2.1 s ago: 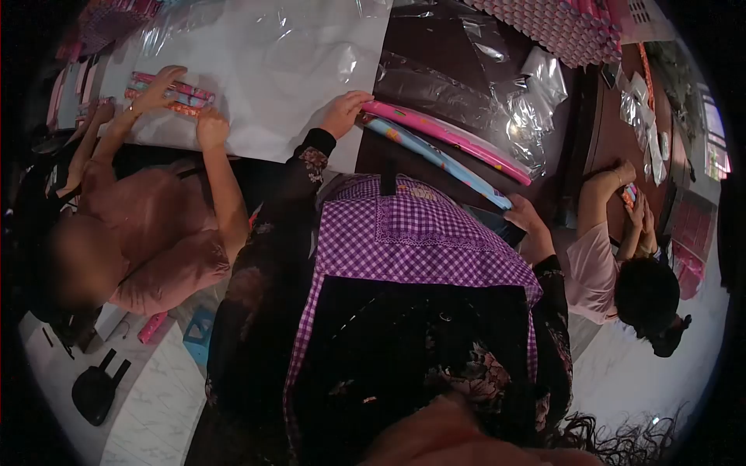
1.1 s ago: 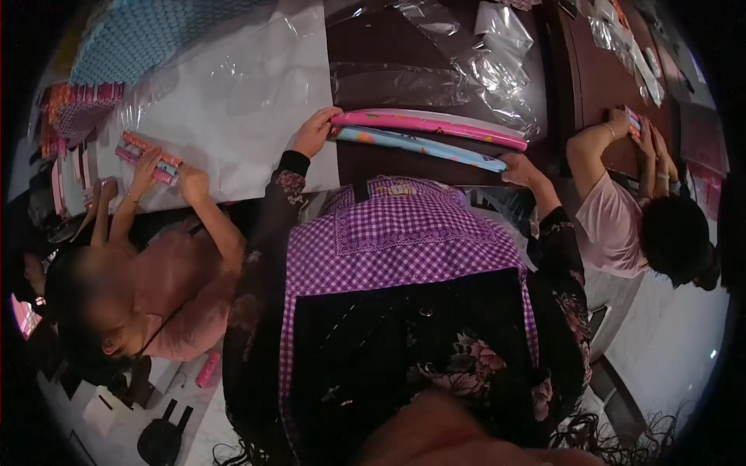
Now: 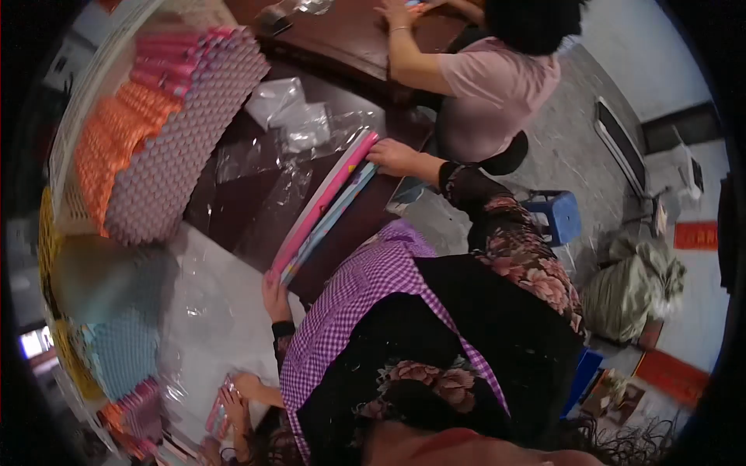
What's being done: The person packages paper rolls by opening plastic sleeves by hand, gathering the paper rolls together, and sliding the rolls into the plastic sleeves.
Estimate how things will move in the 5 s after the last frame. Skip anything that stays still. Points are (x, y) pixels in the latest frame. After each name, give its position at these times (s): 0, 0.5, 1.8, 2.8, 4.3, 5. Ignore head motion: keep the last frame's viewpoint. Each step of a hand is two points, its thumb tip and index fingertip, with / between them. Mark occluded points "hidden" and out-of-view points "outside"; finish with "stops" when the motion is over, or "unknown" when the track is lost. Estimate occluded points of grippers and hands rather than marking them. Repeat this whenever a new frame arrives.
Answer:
pink paper roll: (323, 200) (311, 211) (308, 216) (314, 208) (309, 206) (308, 211)
orange paper roll: hidden hidden hidden hidden (91, 162) (112, 162)
right hand: (381, 170)/(368, 159) (322, 242)/(294, 232) (300, 262)/(272, 254) (304, 262)/(277, 254) (105, 179)/(113, 162) (136, 164)/(138, 169)

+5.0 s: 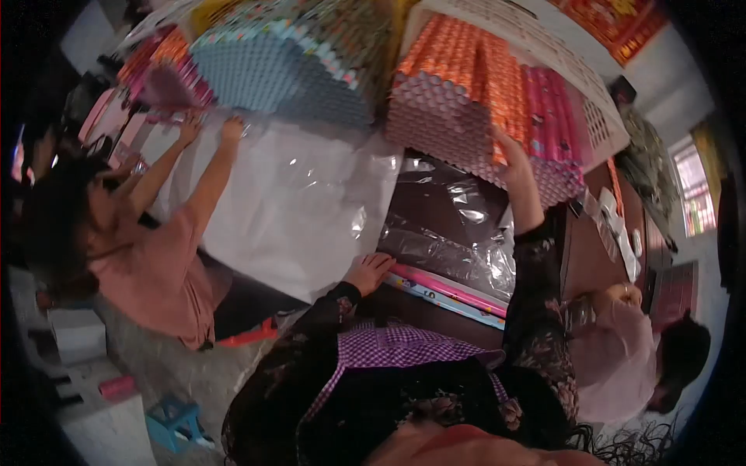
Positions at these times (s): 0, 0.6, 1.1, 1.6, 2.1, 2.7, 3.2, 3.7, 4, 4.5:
orange paper roll: (499, 103) (450, 261) (431, 326) (434, 323) (430, 311) (430, 310) (433, 310) (444, 313) stops
left hand: (388, 274)/(393, 260) (387, 275)/(395, 261) (387, 273)/(393, 260) (387, 272)/(394, 259) (383, 273)/(394, 261) (386, 288)/(393, 264) (383, 303)/(393, 266) (386, 295)/(394, 265) stops
right hand: (498, 133)/(490, 131) (459, 337)/(457, 325) (467, 384)/(465, 374) (475, 363)/(474, 350) (478, 340)/(481, 328) (480, 333)/(486, 323) (481, 332)/(489, 320) (410, 307)/(414, 270) (408, 308)/(412, 267) (402, 306)/(409, 266)

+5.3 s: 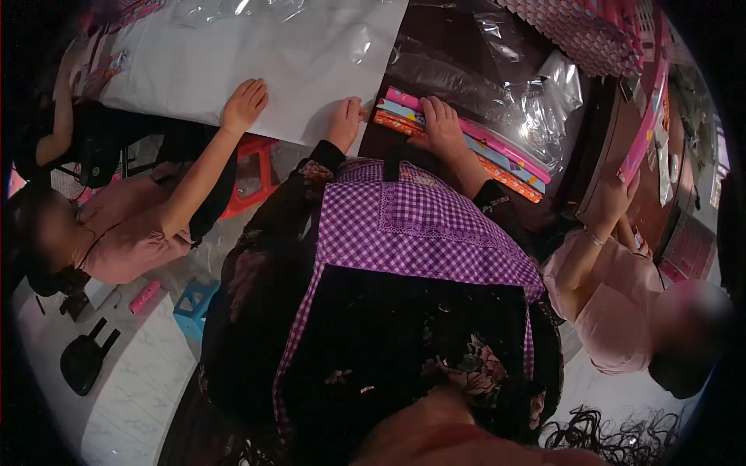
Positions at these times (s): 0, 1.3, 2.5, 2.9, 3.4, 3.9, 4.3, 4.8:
pink paper roll: (476, 130) hidden (477, 132) (477, 132) (486, 138) stops
clear plastic sleeve: (466, 89) (466, 89) (466, 89) (466, 89) (466, 89) (466, 89) (467, 86) (401, 76)
left hand: (358, 100)/(360, 97) (378, 109)/(376, 102) (380, 107)/(378, 104) (390, 91)/(388, 75) (407, 111)/(407, 89) (402, 114)/(410, 94) (406, 98)/(408, 78) (360, 86)/(364, 68)

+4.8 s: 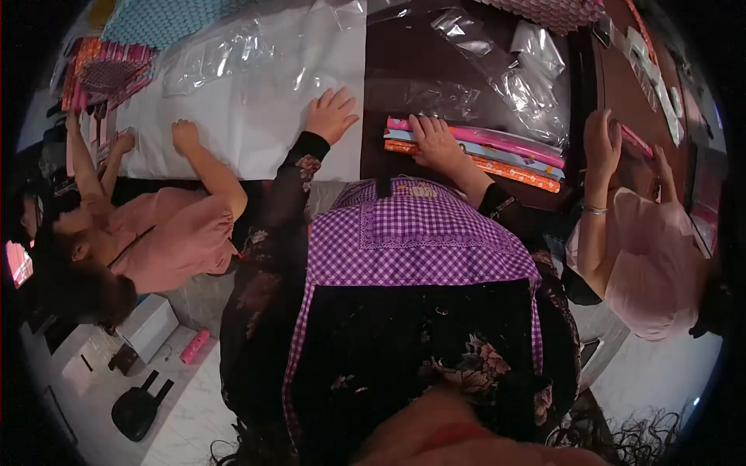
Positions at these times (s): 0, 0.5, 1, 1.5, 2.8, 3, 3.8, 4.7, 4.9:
pink paper roll: (480, 137) (493, 147) (494, 148) (488, 143) (474, 131) (471, 130) (405, 121) (479, 133) (479, 131)
light blue paper roll: (478, 150) (490, 160) (492, 161) (487, 155) (478, 145) (476, 145) hidden (478, 146) (478, 144)
orange paper roll: (476, 162) (488, 171) (491, 173) (486, 168) (484, 161) (483, 159) hidden (480, 160) (479, 158)
clear plastic sleeve: (390, 96) (341, 99) (327, 97) (315, 98) (303, 107) (304, 110) (288, 144) (305, 128) (307, 129)
left hand: (353, 118)/(352, 99) (333, 107)/(322, 104) (411, 104)/(399, 95) (390, 126)/(383, 122) (379, 137)/(376, 135) (381, 140)/(380, 136) (388, 126)/(382, 122) (380, 141)/(374, 134) (381, 140)/(374, 134)
right hand: (417, 153)/(413, 116) (430, 163)/(428, 126) (436, 166)/(432, 127) (433, 158)/(429, 121) (421, 152)/(412, 116) (421, 149)/(414, 114) (412, 146)/(415, 114) (417, 150)/(408, 113) (418, 149)/(409, 113)

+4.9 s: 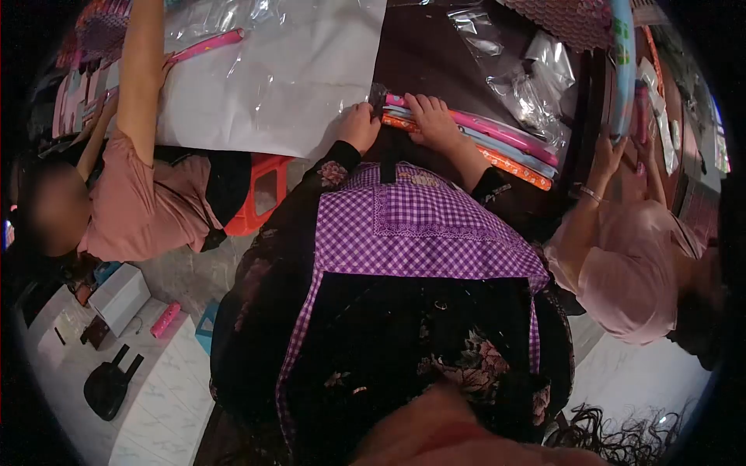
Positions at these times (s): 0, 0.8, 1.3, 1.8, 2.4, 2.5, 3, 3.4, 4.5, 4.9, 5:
left hand: (376, 118)/(370, 111) (373, 115)/(369, 110) (376, 119)/(371, 118) (385, 119)/(379, 118) (380, 106)/(372, 107) (381, 104)/(374, 105) (381, 118)/(372, 118) (382, 122)/(374, 124) (381, 132)/(375, 118) (388, 136)/(389, 120) (385, 131)/(385, 115)

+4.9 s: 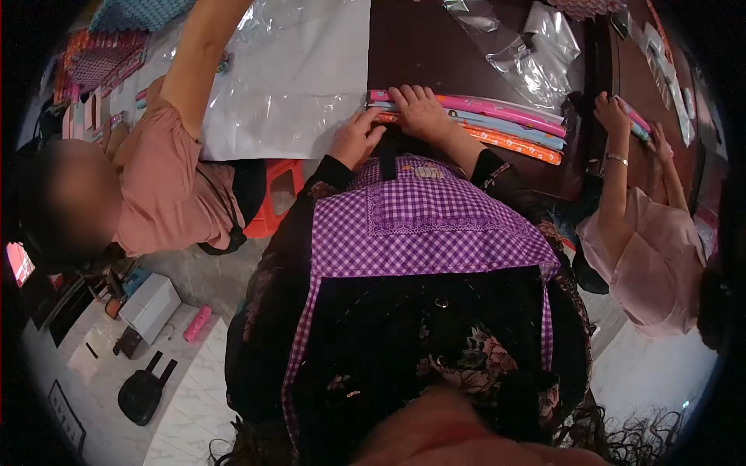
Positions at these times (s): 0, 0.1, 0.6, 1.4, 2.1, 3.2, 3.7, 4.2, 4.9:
pink paper roll: (472, 106) (471, 105) (472, 105) (475, 107) (483, 115) (449, 91) (455, 88) (432, 113) (414, 131)
light blue paper roll: (470, 118) (469, 117) (470, 117) (472, 119) (480, 125) (447, 103) (453, 101) (429, 125) (412, 144)
orange paper roll: (470, 133) (469, 132) (470, 132) (469, 134) (475, 136) (444, 115) (449, 112) (425, 137) (407, 156)
clear plastic sleeve: (291, 116) (292, 116) (293, 114) (295, 112) (292, 73) stops
left hand: (384, 129)/(383, 113) (381, 124)/(379, 108) (373, 125)/(371, 84) (392, 129)/(388, 91) (418, 125)/(433, 83) (427, 119)/(442, 76) (431, 121)/(447, 78) (400, 136)/(418, 97) (397, 146)/(410, 117)
right hand: (401, 117)/(394, 89) (400, 118)/(393, 88) (403, 118)/(394, 89) (487, 147)/(492, 99) (496, 154)/(509, 117) (487, 125)/(496, 92) (525, 127)/(530, 107) (546, 107)/(552, 104) (437, 164)/(441, 123)

